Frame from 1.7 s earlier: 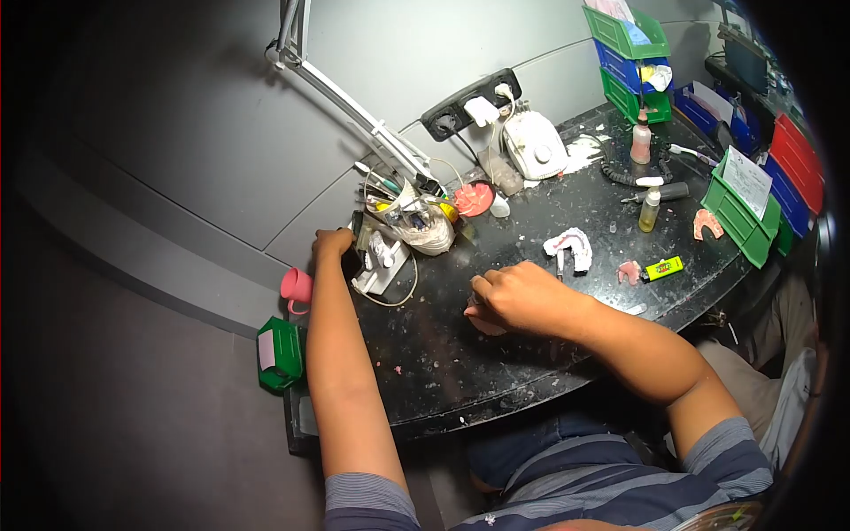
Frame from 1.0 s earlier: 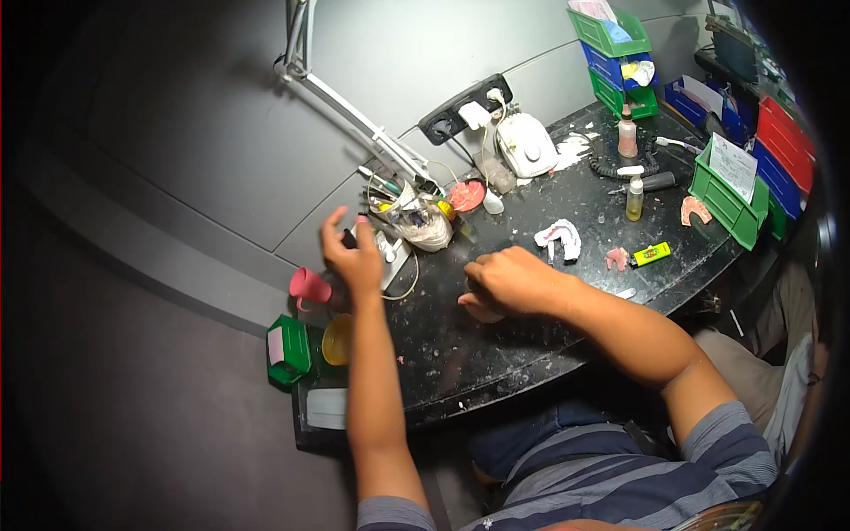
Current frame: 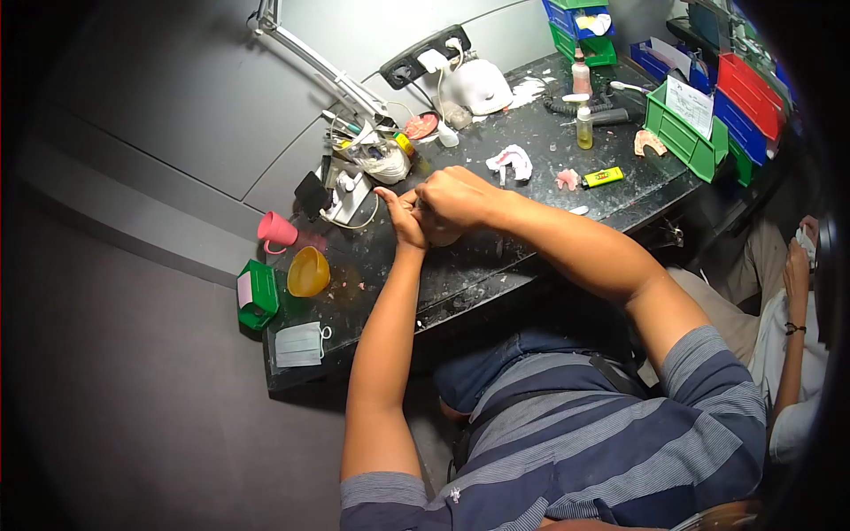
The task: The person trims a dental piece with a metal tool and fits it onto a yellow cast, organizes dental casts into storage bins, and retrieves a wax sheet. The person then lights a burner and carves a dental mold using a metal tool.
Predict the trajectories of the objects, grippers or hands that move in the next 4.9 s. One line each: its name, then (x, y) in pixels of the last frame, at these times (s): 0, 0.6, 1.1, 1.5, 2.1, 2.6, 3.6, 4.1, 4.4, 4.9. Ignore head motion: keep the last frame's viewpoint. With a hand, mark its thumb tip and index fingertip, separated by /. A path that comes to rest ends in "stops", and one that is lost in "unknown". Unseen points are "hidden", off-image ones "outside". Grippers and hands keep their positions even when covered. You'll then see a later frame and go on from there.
small metal burner cap: (427, 201) (431, 202) (430, 197) (428, 209) (416, 194) (471, 187) hidden hidden hidden (471, 190)
yellow lighter: (603, 177) (603, 177) (603, 177) (603, 177) (603, 177) (603, 177) (452, 167) (457, 174) (448, 190) (545, 161)
left hand: (368, 184)/(427, 195) (376, 184)/(438, 191) (372, 187)/(433, 188) (381, 185)/(436, 191) (396, 180)/(431, 198) (380, 186)/(432, 197) stops
right hand: (431, 209)/(440, 202) (428, 210)/(433, 196) (417, 211)/(424, 195) (433, 219)/(435, 200) (414, 209)/(432, 194) (476, 195)/(478, 173) (433, 176)/(460, 168) (445, 184)/(468, 175) (449, 196)/(465, 183) (550, 172)/(556, 157)

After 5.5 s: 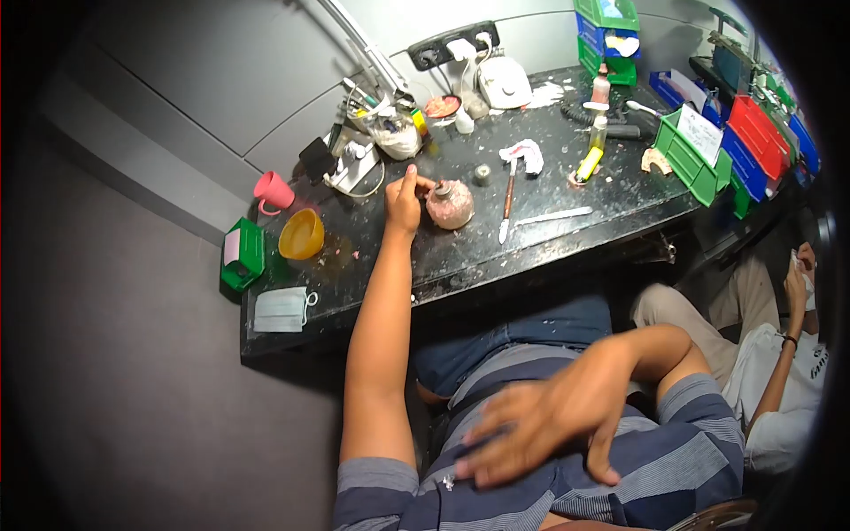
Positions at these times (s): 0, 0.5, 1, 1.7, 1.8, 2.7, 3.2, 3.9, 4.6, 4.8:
round pink spirit burner: (450, 204) (450, 204) (450, 204) (450, 204) (450, 204) (448, 204) (448, 184) (453, 179) stops
white dental cast: (525, 154) (525, 154) (525, 154) (525, 154) (525, 154) (525, 154) (525, 150) (525, 144) (439, 246) (384, 213)
small dish of pink wax: (442, 106) (442, 106) (442, 106) (442, 106) (442, 106) (438, 110) (438, 135) stops
left hand: (411, 162)/(434, 183) (405, 162)/(432, 181) (409, 161)/(434, 180) (408, 161)/(435, 178) (407, 161)/(434, 178) (440, 214)/(442, 182) (455, 198)/(436, 175) (461, 193)/(435, 169) (404, 210)/(461, 213) (349, 185)/(398, 179)
right hand: (583, 490)/(510, 471) (569, 491)/(496, 496) (551, 490)/(484, 497) (538, 514)/(528, 502) (576, 491)/(513, 515) (451, 107)/(464, 112) (492, 157)/(504, 121) (523, 167)/(540, 138) (521, 283)/(507, 195) (638, 279)/(639, 237)

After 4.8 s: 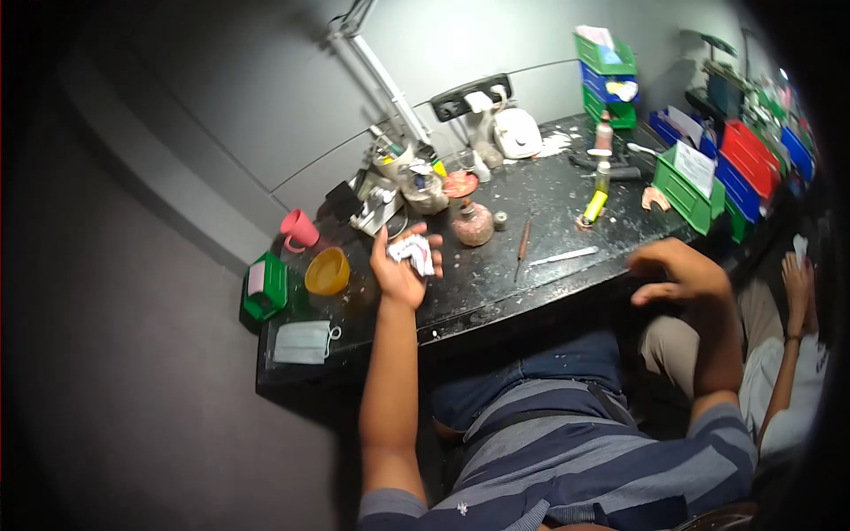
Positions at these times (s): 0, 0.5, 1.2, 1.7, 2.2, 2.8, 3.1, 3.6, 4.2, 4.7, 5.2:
white drawer: hidden hidden (723, 285) (748, 292) stops
right hand: (640, 305)/(640, 268) (695, 285)/(711, 275) (709, 296)/(715, 289) (729, 301)/(732, 298) (732, 299)/(734, 299) (723, 295)/(734, 294) (749, 285)/(752, 284) (737, 300)/(738, 299) (732, 302)/(735, 298) (732, 305)/(738, 300) (740, 302)/(744, 303)

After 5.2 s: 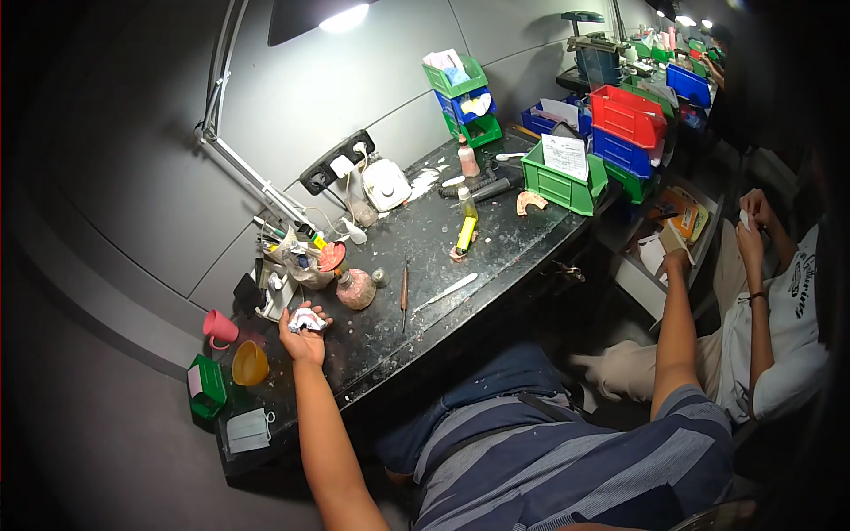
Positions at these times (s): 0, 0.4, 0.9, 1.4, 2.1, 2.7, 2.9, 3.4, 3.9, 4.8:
orange-yellow dental cast: (530, 200) (530, 200) (530, 200) (530, 200) (530, 200) (530, 195) (530, 192) (530, 186) (523, 195) (529, 218)
pink wax sheet: hidden hidden hidden (691, 286) (628, 267) (529, 244) (524, 245) (576, 242) (561, 258) (620, 226)
white backing paper: hidden (670, 234) (676, 243) (680, 266) (657, 262) (508, 233) (506, 234) (555, 220) (530, 240) (548, 265)
right hand: (667, 255)/(672, 253) (671, 245)/(673, 242) (687, 234)/(696, 232) (688, 262)/(697, 275) (662, 248)/(671, 252) (514, 205)/(528, 206) (520, 205)/(530, 204) (556, 190)/(544, 199) (539, 200)/(534, 204) (635, 178)/(619, 172)

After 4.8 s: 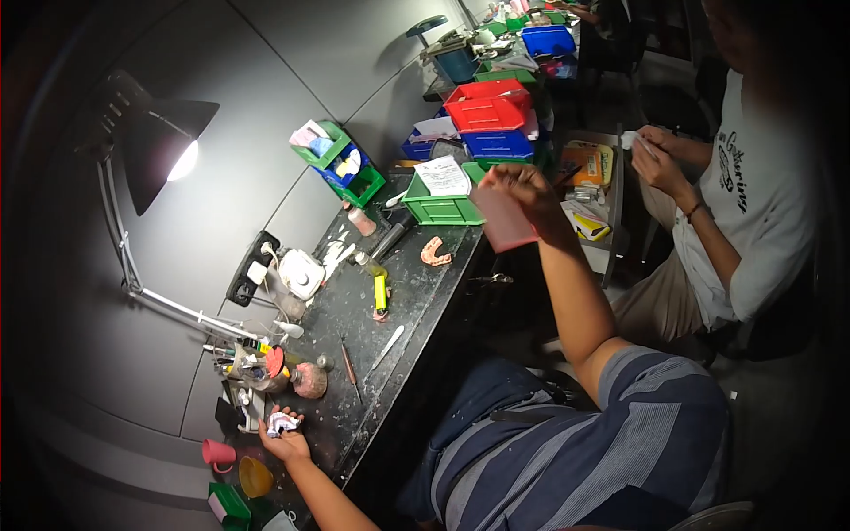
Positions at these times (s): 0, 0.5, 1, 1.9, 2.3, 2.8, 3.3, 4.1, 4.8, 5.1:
white written paper slip: (442, 177) (445, 191) (444, 191) (447, 170) (441, 166) (441, 166) (451, 196) (429, 166) (438, 198) (438, 198)
pink wax sheet: (506, 220) (504, 288) (493, 259) (459, 253) (456, 244) (515, 157) (484, 267) (467, 195) (464, 430) (437, 419)
white backing paper: (459, 289) (473, 298) (477, 250) (448, 246) (442, 239) (488, 115) (468, 258) (459, 170) (445, 413) (419, 398)
pale yellow dental cast: hidden hidden hidden hidden (435, 207) (439, 186) (435, 197) (427, 217) (427, 217) hidden
right hand: (499, 167)/(482, 170) (455, 267)/(442, 221) (466, 208)/(471, 208) (454, 212)/(451, 208) (442, 207)/(449, 199) (468, 163)/(459, 178) (451, 217)/(461, 214) (459, 145)/(457, 148) (426, 385)/(436, 379) (412, 390)/(423, 379)

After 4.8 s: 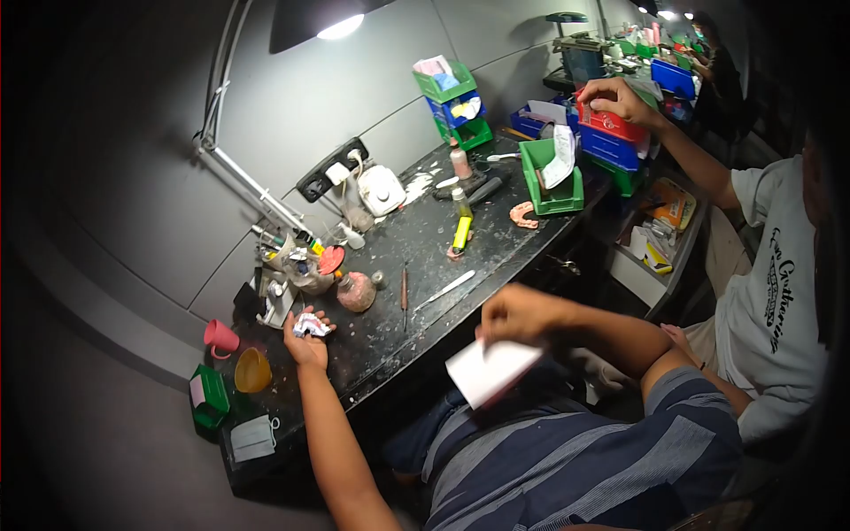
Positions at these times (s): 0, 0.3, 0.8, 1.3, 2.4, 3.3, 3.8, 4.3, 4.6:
white dental cast: (309, 325) (306, 326) (410, 372) (290, 358) (274, 354) (284, 351) stops
pink wax sheet: (499, 390) (485, 369) (441, 329) (308, 310) (280, 327) (303, 325) (311, 324) (312, 322) (300, 324)
white backing paper: (489, 368) (475, 343) (454, 305) (554, 293) hidden hidden hidden hidden hidden
left hand: (287, 310)/(309, 303) (283, 311)/(304, 303) (394, 359)/(430, 331) (264, 352)/(288, 317) (250, 347)/(266, 328) (263, 343)/(284, 326) stops
right hand: (483, 334)/(492, 332) (475, 332)/(485, 327) (463, 294)/(472, 306) (565, 293)/(568, 287) (627, 293)/(640, 287) (532, 240)/(533, 214) (543, 164)/(533, 160) (528, 126)/(521, 119) (587, 47)/(586, 44)

